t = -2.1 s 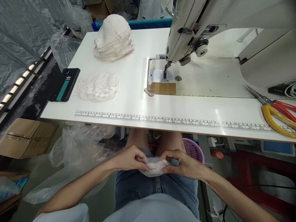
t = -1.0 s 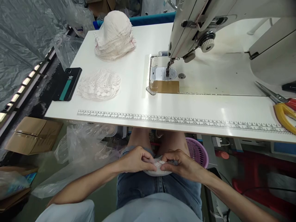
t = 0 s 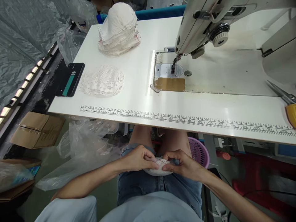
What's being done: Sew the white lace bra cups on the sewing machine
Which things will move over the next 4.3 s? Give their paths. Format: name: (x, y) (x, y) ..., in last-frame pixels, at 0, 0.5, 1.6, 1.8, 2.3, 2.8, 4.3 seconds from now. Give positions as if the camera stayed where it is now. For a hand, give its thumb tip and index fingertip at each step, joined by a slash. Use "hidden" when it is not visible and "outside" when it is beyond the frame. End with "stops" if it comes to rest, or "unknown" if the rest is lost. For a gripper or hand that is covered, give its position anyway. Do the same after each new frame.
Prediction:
sheer white lace bra cup piece: (160, 167) (159, 167) (160, 166) (159, 162) (161, 160) (160, 158) (163, 161)
left hand: (161, 168)/(157, 169) (160, 168)/(155, 169) (157, 164)/(156, 166) (154, 161)/(159, 161) (158, 171)/(160, 169) (158, 174)/(158, 172) (156, 162)/(161, 164)
right hand: (161, 169)/(163, 169) (165, 172)/(164, 161) (166, 169)/(168, 161) (168, 163)/(168, 162) (173, 158)/(175, 162) (173, 156)/(175, 160) (170, 159)/(166, 159)

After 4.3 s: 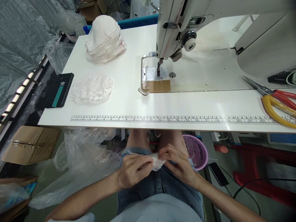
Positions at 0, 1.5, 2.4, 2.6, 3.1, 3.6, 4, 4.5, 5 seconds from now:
sheer white lace bra cup piece: (156, 162) (155, 163) (156, 166) (155, 166) (157, 166) (157, 166) (158, 167) (153, 172) (152, 171)
left hand: (150, 164)/(154, 165) (153, 169)/(153, 167) (150, 174)/(152, 168) (148, 177)/(150, 171) (146, 170)/(152, 168) (150, 174)/(154, 167) (151, 174)/(155, 169) (150, 178)/(154, 171) (152, 178)/(154, 171)
right hand: (163, 159)/(159, 160) (159, 159)/(161, 163) (161, 164)/(161, 164) (162, 163)/(162, 163) (167, 159)/(166, 160) (165, 159)/(165, 160) (167, 160)/(167, 160) (163, 169)/(162, 167) (160, 167)/(161, 168)

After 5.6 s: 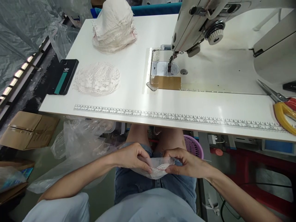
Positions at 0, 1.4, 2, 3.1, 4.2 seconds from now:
sheer white lace bra cup piece: (158, 168) (154, 163) (154, 164) (158, 155) (158, 166)
left hand: (154, 174)/(155, 170) (150, 166)/(152, 162) (149, 167)/(150, 163) (151, 161)/(151, 162) (154, 156)/(150, 157)
right hand: (165, 171)/(166, 169) (166, 163)/(160, 152) (166, 167)/(162, 158) (175, 160)/(167, 161) (172, 151)/(167, 152)

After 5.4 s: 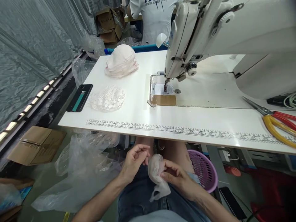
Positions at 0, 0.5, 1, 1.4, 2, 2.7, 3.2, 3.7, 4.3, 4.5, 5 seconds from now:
sheer white lace bra cup piece: (157, 173) (152, 171) (153, 140) (186, 152) (193, 171) (190, 181) (192, 164) (189, 168) (193, 169) (191, 170) (189, 169)
left hand: (149, 152)/(151, 148) (161, 168)/(154, 166) (154, 118)/(142, 130) (134, 88)/(133, 83) (198, 174)/(188, 166) (196, 178)/(183, 173) (199, 171)/(185, 166) (198, 172)/(190, 172) (203, 174)/(191, 171) (201, 175)/(190, 173) (198, 174)/(187, 171)
right hand: (162, 172)/(161, 174) (165, 164)/(166, 167) (186, 130)/(180, 136) (203, 121)/(197, 132) (209, 156)/(202, 157) (209, 178)/(207, 189) (220, 176)/(211, 175) (203, 173)/(199, 176) (214, 179)/(208, 180) (206, 174)/(201, 178) (233, 174)/(228, 181)

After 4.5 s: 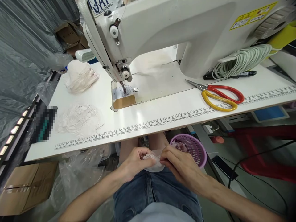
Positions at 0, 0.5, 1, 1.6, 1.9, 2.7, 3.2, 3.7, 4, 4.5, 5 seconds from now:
sheer white lace bra cup piece: (154, 160) (153, 159) (149, 166) (147, 167) (146, 167) (146, 170) (146, 170) (143, 182) (135, 152) (117, 111) (117, 106)
left hand: (160, 162)/(154, 163) (157, 162)/(153, 161) (150, 170)/(150, 165) (151, 169)/(149, 168) (148, 175)/(149, 167) (151, 173)/(149, 171) (150, 169)/(149, 170) (146, 161)/(146, 157) (140, 146)/(140, 145) (117, 95)/(119, 94) (114, 96)/(121, 99)
right hand: (164, 159)/(162, 164) (196, 149)/(194, 155) (155, 177)/(161, 172) (153, 176)/(157, 173) (152, 171)/(157, 172) (150, 172)/(154, 175) (157, 180)/(159, 179) (153, 152)/(146, 150) (148, 143)/(140, 148) (126, 106)/(124, 111) (126, 98)/(124, 102)

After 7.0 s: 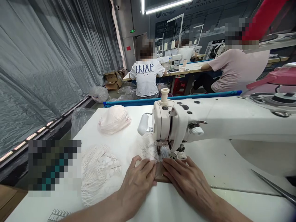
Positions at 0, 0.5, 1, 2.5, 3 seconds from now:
sheer white lace bra cup piece: (146, 150) (146, 160) (154, 216) hidden hidden
stack of white lace pieces: (101, 174) (101, 174) (101, 174) (119, 183) (135, 203)
left hand: (156, 176)/(159, 165) (153, 137)/(153, 134) (167, 221)/(162, 220) (111, 221)/(121, 220) (127, 181)/(127, 172)
right hand: (169, 166)/(164, 169) (170, 167)/(163, 164) outside/(159, 196) unknown

